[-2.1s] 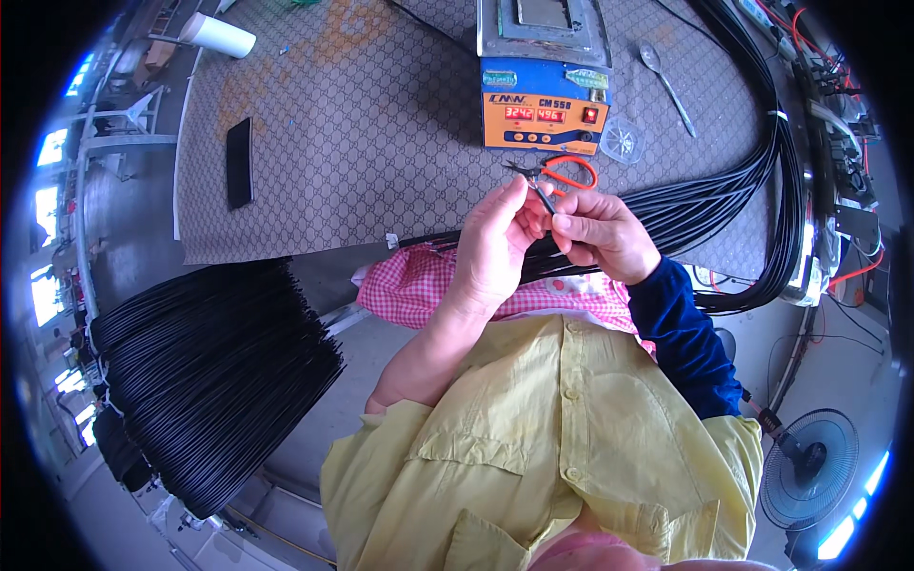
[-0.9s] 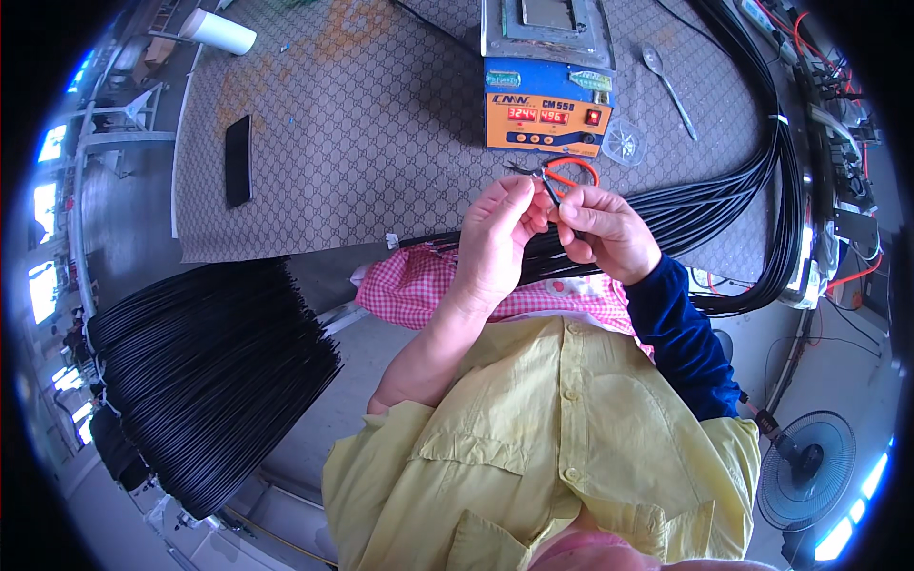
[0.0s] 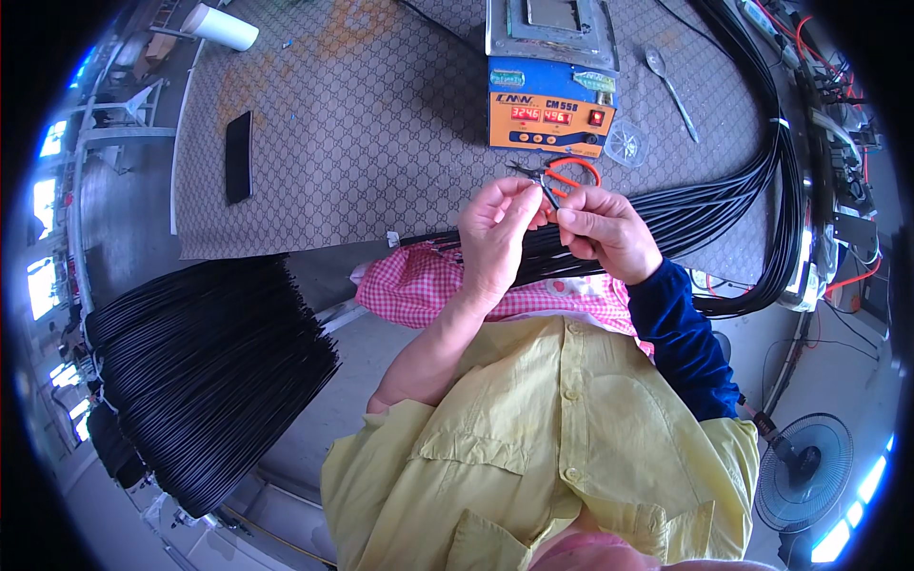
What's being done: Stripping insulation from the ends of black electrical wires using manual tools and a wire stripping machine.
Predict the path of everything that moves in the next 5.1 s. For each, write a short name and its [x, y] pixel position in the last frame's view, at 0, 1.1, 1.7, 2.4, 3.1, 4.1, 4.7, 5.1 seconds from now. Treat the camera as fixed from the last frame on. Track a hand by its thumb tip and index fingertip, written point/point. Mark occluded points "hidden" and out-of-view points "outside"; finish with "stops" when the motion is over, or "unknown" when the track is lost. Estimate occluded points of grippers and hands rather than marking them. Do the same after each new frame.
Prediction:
orange-handled scissors: [556, 174] [556, 174] [556, 174] [565, 186] [583, 240] [579, 236] [602, 212] [573, 202]
black electrical wire: [554, 203] [562, 203] [557, 194] [545, 234] [543, 216] [540, 219] [556, 242] [556, 235]
left hand: [532, 189]/[537, 186] [527, 182]/[544, 191] [546, 193]/[558, 193] [533, 209]/[542, 191] [535, 209]/[541, 186] [537, 212]/[538, 192] [545, 220]/[551, 206] [542, 213]/[547, 201]
right hand: [569, 209]/[567, 219] [581, 206]/[567, 221] [569, 204]/[561, 211] [574, 196]/[565, 161] [565, 246]/[551, 243] [561, 236]/[553, 249] [587, 203]/[572, 223] [578, 203]/[571, 178]

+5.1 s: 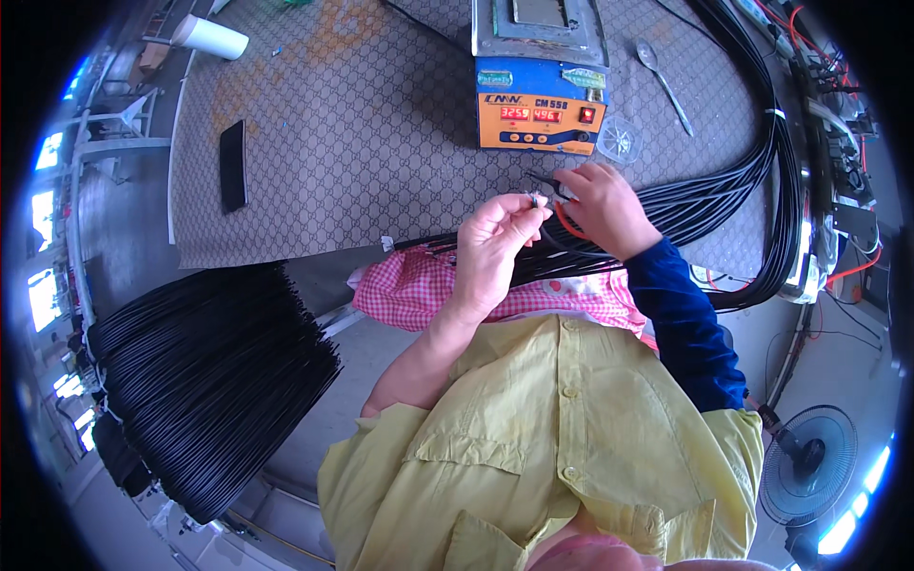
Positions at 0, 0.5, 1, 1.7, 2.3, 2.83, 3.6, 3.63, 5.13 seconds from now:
black electrical wire: [548, 236] [549, 209] [551, 198] [588, 22] [572, 24] [571, 22] [671, 336] [671, 343] hidden
left hand: [534, 214]/[538, 201] [538, 199]/[548, 190] [510, 167]/[545, 185] [523, 213]/[523, 210] unknown
right hand: [571, 201]/[563, 177] [553, 219]/[550, 217] [560, 214]/[560, 214] [606, 36]/[604, 23] [588, 27]/[582, 23] [587, 29]/[582, 18] [676, 340]/[676, 334] [678, 343]/[681, 337] [599, 280]/[598, 271]

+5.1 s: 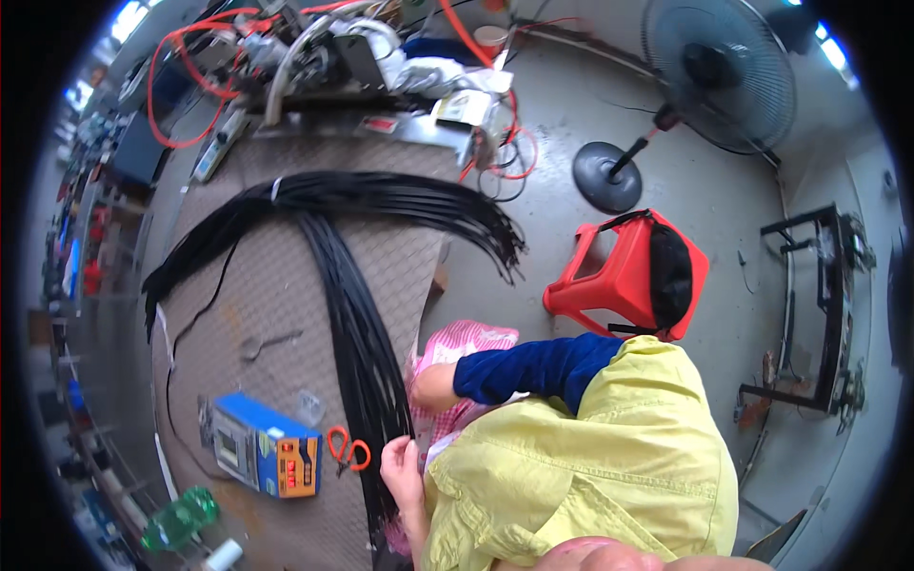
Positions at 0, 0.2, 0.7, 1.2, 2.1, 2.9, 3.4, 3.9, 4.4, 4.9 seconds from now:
black electrical wire: hidden hidden hidden [415, 426] [393, 470] [398, 470] [388, 466] [371, 460] [364, 468] [384, 461]
left hand: [411, 445]/[407, 439] [432, 447]/[429, 440] [440, 449]/[422, 440] [428, 450]/[409, 443] [395, 479]/[395, 473] [395, 479]/[407, 474] [380, 471]/[386, 481] [349, 479]/[364, 477] [359, 478]/[356, 467] [374, 471]/[376, 464]
right hand: [432, 412]/[429, 404] [437, 405]/[436, 399] [448, 407]/[440, 399] [412, 407]/[424, 410] [397, 484]/[394, 468] [404, 466]/[397, 465] [398, 450]/[386, 454] [388, 452]/[383, 449] [374, 466]/[379, 463] [397, 459]/[394, 454]

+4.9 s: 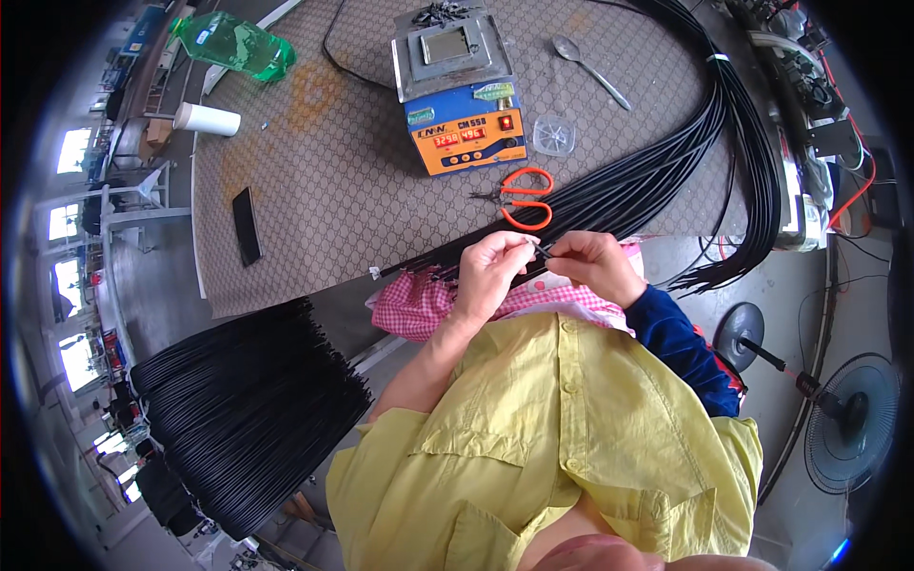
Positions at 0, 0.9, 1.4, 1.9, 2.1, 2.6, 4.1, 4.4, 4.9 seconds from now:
black electrical wire: [543, 253] [536, 292] [524, 293] hidden hidden hidden hidden hidden hidden
small clear plastic cup: [554, 137] [564, 137] [518, 169] [361, 211] [362, 216] [346, 219] stops
green plastic bottle: [236, 46] [236, 46] [236, 46] [236, 46] [236, 46] [222, 45] [197, 170] [214, 154] [202, 161]
green bottle cap: [177, 26] [177, 26] hidden hidden hidden [180, 24] [151, 129] [166, 126] [153, 140]
left hand: [525, 246]/[531, 244] [509, 278]/[510, 269] [494, 284]/[492, 273] [337, 264]/[323, 257] [286, 200]/[260, 199] [213, 29]/[175, 57] [202, 165]/[149, 202] [236, 127]/[182, 169] [226, 136]/[177, 167]
right hand: [552, 266]/[552, 260] [576, 160]/[577, 103] [536, 183]/[522, 122] [386, 223]/[355, 184] [388, 227]/[357, 190] [414, 259]/[397, 234] [144, 159]/[156, 125] [159, 140]/[166, 112] [158, 152]/[158, 137]

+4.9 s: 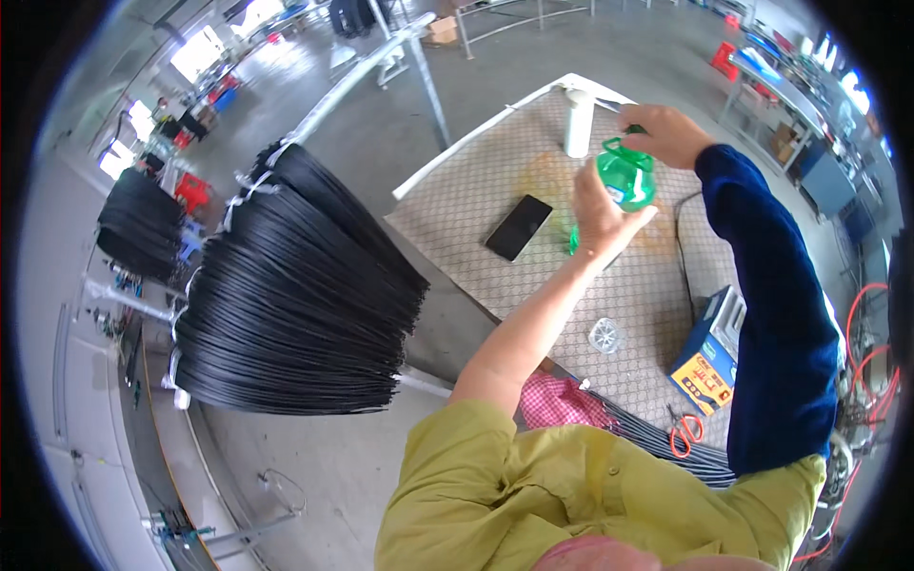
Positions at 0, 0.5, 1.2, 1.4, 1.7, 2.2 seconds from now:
green bottle cap: [634, 128] [639, 124] [649, 129] [647, 131] [654, 130] [669, 216]
right hand: [625, 139]/[627, 126] [619, 135]/[625, 127] [611, 132]/[622, 121] [621, 142]/[623, 129] [631, 143]/[619, 133] [653, 199]/[664, 202]

